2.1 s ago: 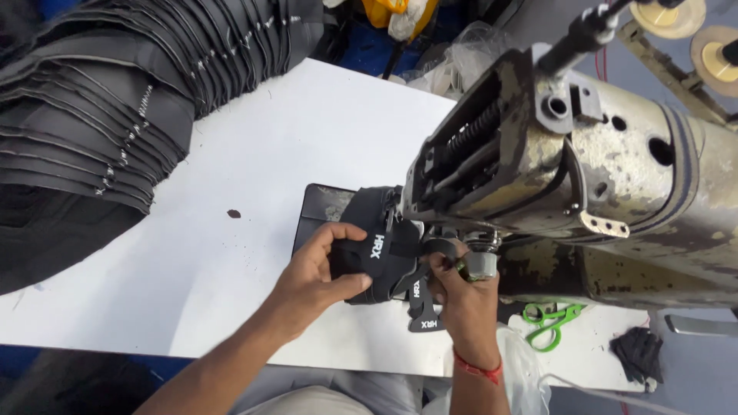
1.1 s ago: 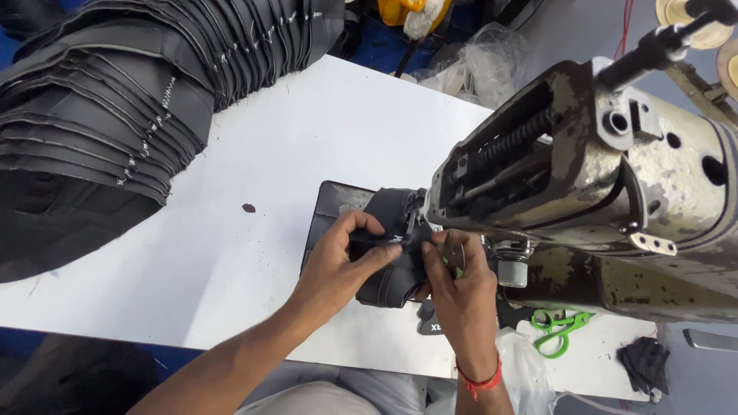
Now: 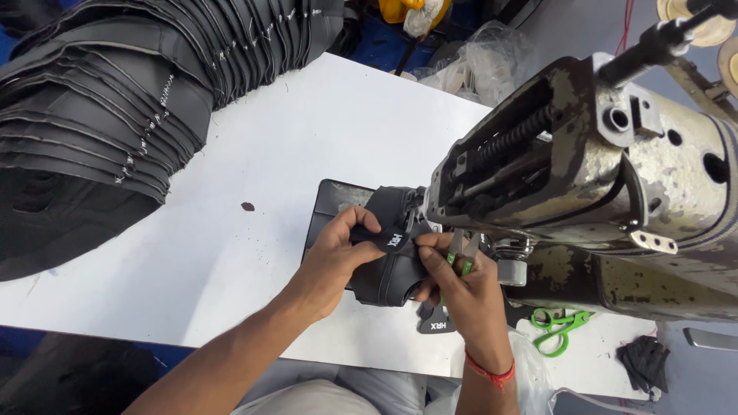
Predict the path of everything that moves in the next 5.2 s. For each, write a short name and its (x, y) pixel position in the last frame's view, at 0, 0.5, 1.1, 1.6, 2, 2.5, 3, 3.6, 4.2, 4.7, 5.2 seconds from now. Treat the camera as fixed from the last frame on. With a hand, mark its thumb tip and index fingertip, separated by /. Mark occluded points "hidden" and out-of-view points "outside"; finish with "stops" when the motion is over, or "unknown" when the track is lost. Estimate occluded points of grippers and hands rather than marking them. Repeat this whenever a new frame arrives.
black shoe upper: (390, 247) (389, 247) (392, 246) (391, 244) (388, 236) (390, 235) (391, 215) (391, 218) (394, 197) (390, 196) (365, 220)
green-handled thread snips: (461, 254) (457, 259) (474, 259) (467, 253) (456, 257) (462, 249) (465, 244) (410, 313) (433, 272) (444, 264) (423, 285)
left hand: (386, 245)/(376, 231) (396, 244)/(378, 231) (400, 247)/(379, 232) (386, 249)/(378, 206) (389, 238)/(392, 234) (395, 230)/(398, 224) (397, 219)/(396, 206) (396, 239)/(390, 188) (399, 218)/(391, 168) (399, 214)/(385, 167) (364, 243)/(379, 270)
right hand: (426, 251)/(420, 242) (424, 255)/(417, 245) (436, 252)/(440, 239) (425, 248)/(433, 226) (417, 247)/(428, 229) (426, 235)/(427, 237) (430, 239)/(434, 226) (398, 290)/(410, 261) (416, 249)/(424, 222) (422, 243)/(428, 218) (418, 270)/(430, 238)

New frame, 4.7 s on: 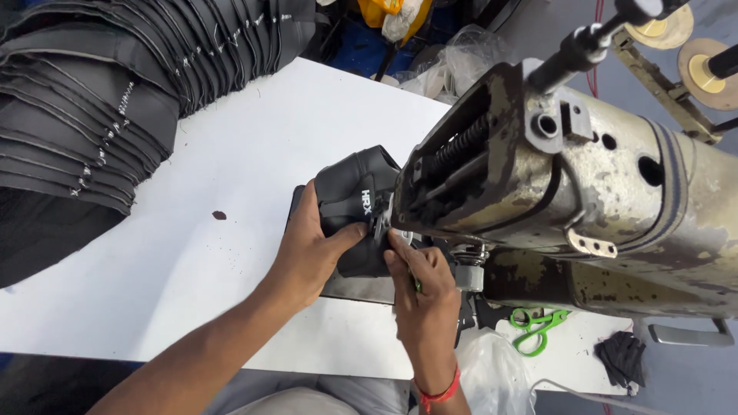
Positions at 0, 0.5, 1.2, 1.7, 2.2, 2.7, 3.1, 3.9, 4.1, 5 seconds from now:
black shoe upper: (356, 210) (334, 235) (350, 241) (356, 240) (356, 241) (359, 238) (369, 229) (356, 211) (359, 205) (355, 187)
green-handled thread snips: (412, 277) (391, 298) (396, 309) (398, 303) (394, 300) (408, 287) (411, 280) (402, 271) (407, 323) (366, 353)
left hand: (366, 228)/(351, 182) (332, 258)/(350, 284) (338, 266)/(338, 228) (354, 256)/(350, 200) (355, 254)/(368, 218) (357, 250)/(366, 215) (370, 232)/(379, 200) (377, 199)/(403, 180) (381, 197)/(409, 169) (355, 134)/(358, 156)
right hand: (390, 256)/(395, 231) (387, 283)/(396, 251) (396, 276)/(389, 252) (406, 288)/(389, 247) (405, 277)/(387, 245) (412, 261)/(394, 236) (408, 254)/(403, 234) (410, 263)/(407, 234) (392, 308)/(395, 292) (369, 356)/(362, 325)

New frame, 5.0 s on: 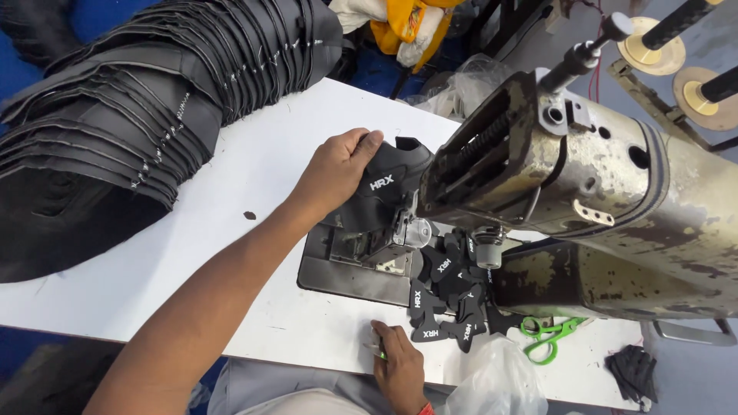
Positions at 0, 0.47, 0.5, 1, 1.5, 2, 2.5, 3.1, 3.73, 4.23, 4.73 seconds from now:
black shoe upper: (378, 184) (380, 186) (380, 187) (365, 200) (365, 200) (365, 167) (364, 180) stops
green-handled thread snips: (378, 349) (380, 349) (380, 349) (382, 348) (382, 349) (385, 342) (417, 319) (458, 290) (410, 327) (392, 323) (411, 320)
black HRX logo patch: hidden hidden hidden hidden hidden hidden hidden (437, 268) (375, 312) (356, 312) (377, 306)
black shoe upper: (67, 221) (67, 221) (67, 221) (67, 221) (67, 221) (67, 221) (67, 221) (67, 221) (67, 221) (63, 238) (202, 310)
left hand: (382, 135)/(382, 156) (357, 124)/(380, 145) (353, 124)/(378, 145) (297, 259)/(304, 266) (332, 256)/(330, 228) (352, 219)/(352, 215) (314, 263)/(306, 244) (307, 287)/(308, 281) (58, 271)/outside (3, 276)/outside (159, 288)/(139, 246)
right hand: (381, 353)/(376, 322) (382, 355)/(378, 324) (382, 355)/(378, 324) (384, 356)/(376, 327) (383, 351)/(381, 330) (386, 345)/(384, 326) (427, 229)/(432, 222) (437, 285)/(436, 286) (385, 328)/(399, 289) (366, 327)/(362, 319) (391, 319)/(387, 306)

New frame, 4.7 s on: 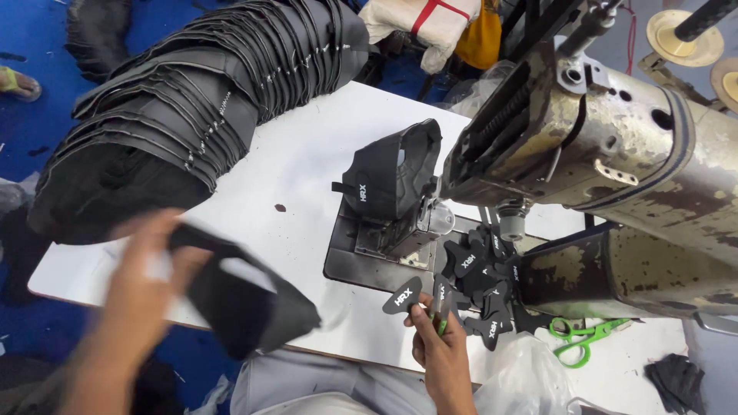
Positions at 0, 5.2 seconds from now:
black shoe upper: (390, 173) (382, 158)
black shoe upper: (240, 288) (319, 268)
left hand: (203, 265)/(187, 227) (360, 159)/(355, 161)

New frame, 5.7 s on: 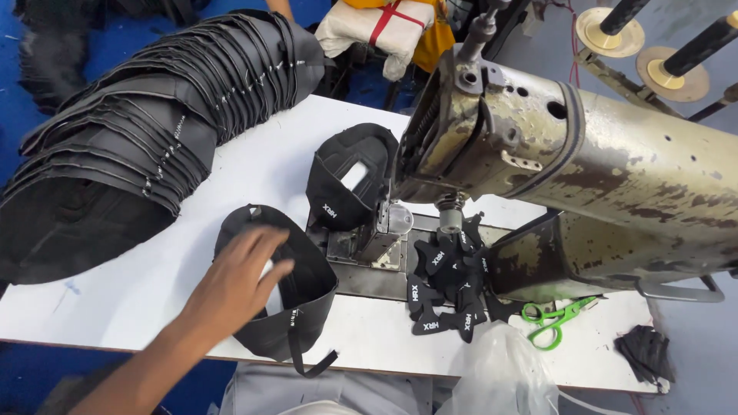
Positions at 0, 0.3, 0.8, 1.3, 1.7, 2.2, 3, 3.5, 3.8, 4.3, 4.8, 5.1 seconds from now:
green-handled thread snips: hidden hidden (454, 365) (470, 353) (407, 354) (414, 349) (445, 333) (408, 314) (408, 306) (412, 301) (416, 308) (419, 285)
black HRX logo patch: hidden hidden (406, 398) (415, 359) (349, 366) (351, 366) (350, 357) (356, 346) (357, 343) (359, 337) (353, 340) (361, 315)
black shoe upper: (280, 282) (268, 283) (352, 366) (359, 336) (355, 338) (355, 341) (354, 344) (358, 342) (359, 338) (359, 333) (356, 333) (364, 313)
left hand: (290, 268)/(284, 235) (270, 344)/(262, 306) (320, 386)/(326, 350) (357, 346)/(349, 308) (351, 322)/(343, 306) (340, 340)/(344, 324) (354, 330)/(348, 318) (361, 320)/(357, 306) (361, 319)/(356, 304) (358, 316)/(355, 302) (352, 317)/(347, 308) (358, 294)/(355, 286)

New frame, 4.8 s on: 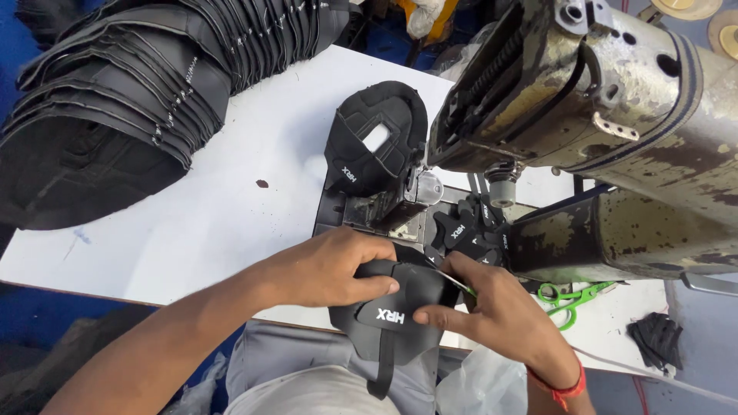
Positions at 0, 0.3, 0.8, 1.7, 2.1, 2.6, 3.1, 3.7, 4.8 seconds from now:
green-handled thread snips: (458, 284) (462, 259) (471, 201) (473, 191) (466, 197) (459, 203) (453, 204) (465, 203) hidden
black HRX logo patch: (390, 312) (397, 287) (403, 226) (404, 213) (405, 200) (396, 195) (394, 190) (397, 187) (392, 166)
black shoe upper: (390, 304) (398, 284) (404, 227) (408, 218) (409, 207) (400, 206) (397, 202) (399, 198) (398, 185)
left hand: (392, 289)/(383, 279) (398, 265)/(390, 255) (403, 203)/(400, 205) (401, 198)/(399, 192) (396, 191)/(400, 183) (387, 141)/(390, 116) (405, 197)/(390, 161) (404, 196)/(388, 159) (397, 182)/(388, 142)
right hand: (418, 320)/(439, 279) (422, 292)/(451, 252) (422, 225)/(435, 188) (426, 211)/(434, 177) (427, 205)/(435, 182) (446, 218)/(429, 198) (432, 220)/(420, 201) (437, 196)/(437, 195) (451, 195)/(438, 175)

